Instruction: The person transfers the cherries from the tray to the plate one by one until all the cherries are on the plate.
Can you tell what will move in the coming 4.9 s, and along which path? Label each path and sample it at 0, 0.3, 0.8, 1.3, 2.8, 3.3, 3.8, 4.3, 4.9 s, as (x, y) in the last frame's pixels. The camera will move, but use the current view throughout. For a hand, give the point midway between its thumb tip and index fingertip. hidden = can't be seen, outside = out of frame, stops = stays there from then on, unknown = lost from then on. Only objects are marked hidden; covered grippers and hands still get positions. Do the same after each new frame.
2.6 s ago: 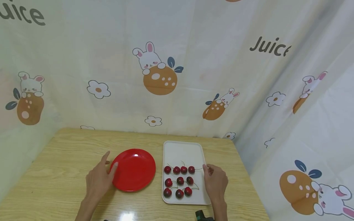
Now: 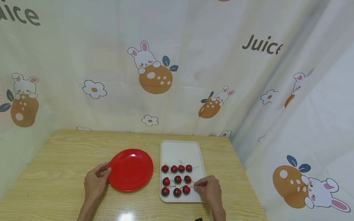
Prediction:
pair of red cherries: (187, 185) (188, 184) (188, 184) (188, 184) (190, 183) (190, 182) (191, 179) (189, 176) (187, 176)
right hand: (200, 184) (201, 182) (202, 180) (203, 179) (205, 176) (206, 176) (206, 174) (205, 172) (202, 172)

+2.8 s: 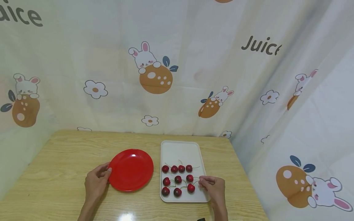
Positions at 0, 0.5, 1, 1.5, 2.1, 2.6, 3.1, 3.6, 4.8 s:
pair of red cherries: (190, 184) (191, 182) (191, 179) (189, 176) (187, 176) (185, 175) (184, 174) (182, 173) (175, 171)
right hand: (205, 176) (206, 176) (207, 174) (205, 172) (202, 172) (201, 171) (200, 171) (197, 170) (191, 167)

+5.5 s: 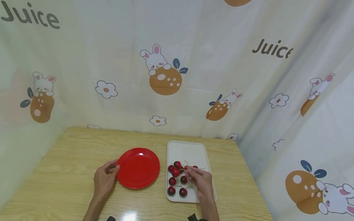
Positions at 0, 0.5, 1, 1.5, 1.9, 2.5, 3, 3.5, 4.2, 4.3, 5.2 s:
pair of red cherries: (176, 169) (173, 168) (172, 169) (169, 170) (167, 168) (161, 168) (158, 166) (155, 167) (149, 167) (148, 167) (141, 168)
right hand: (193, 166) (190, 166) (189, 166) (185, 166) (184, 164) (177, 163) (175, 161) (173, 162) (167, 161) (166, 161) (158, 161)

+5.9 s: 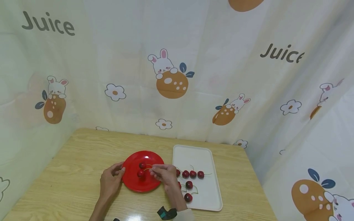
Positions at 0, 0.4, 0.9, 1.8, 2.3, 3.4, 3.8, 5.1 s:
pair of red cherries: (142, 170) (138, 170) (136, 169) (134, 170) stops
right hand: (159, 164) (156, 165) (154, 163) (151, 163) (150, 164) (148, 165) (148, 167) (151, 164)

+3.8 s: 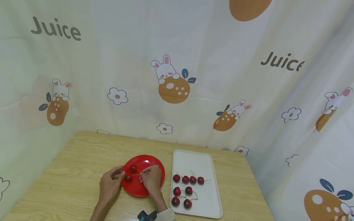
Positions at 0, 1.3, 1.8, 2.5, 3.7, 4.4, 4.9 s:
right hand: (148, 171) (151, 168) (158, 166) (173, 164) (201, 175) (204, 185) (203, 189)

